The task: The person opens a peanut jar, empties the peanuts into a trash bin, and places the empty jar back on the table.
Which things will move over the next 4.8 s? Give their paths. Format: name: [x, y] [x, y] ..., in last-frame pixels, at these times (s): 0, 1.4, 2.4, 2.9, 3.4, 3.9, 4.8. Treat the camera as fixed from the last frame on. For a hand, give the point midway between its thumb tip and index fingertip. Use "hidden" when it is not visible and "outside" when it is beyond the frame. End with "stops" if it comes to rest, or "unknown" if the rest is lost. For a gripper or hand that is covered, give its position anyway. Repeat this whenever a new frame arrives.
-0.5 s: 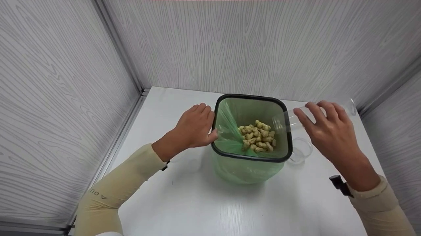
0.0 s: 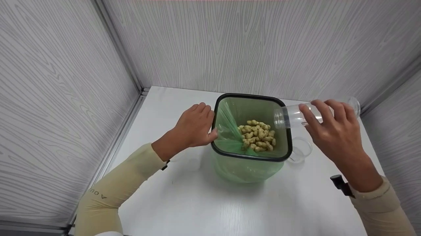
clear plastic jar: [317, 113] [315, 120] [312, 126] [314, 133] [318, 137] [318, 142] [322, 155]
right hand: [301, 110] [301, 116] [309, 123] [311, 129] [316, 133] [316, 139] [320, 150]

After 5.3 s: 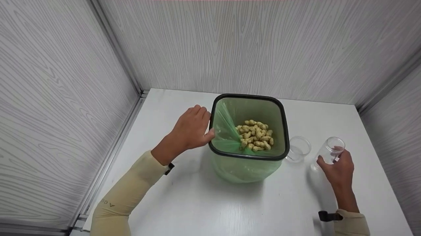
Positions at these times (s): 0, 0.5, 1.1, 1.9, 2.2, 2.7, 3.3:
right hand: [325, 150] [328, 150] [329, 152] [329, 153] [328, 154] [329, 152] [333, 144]

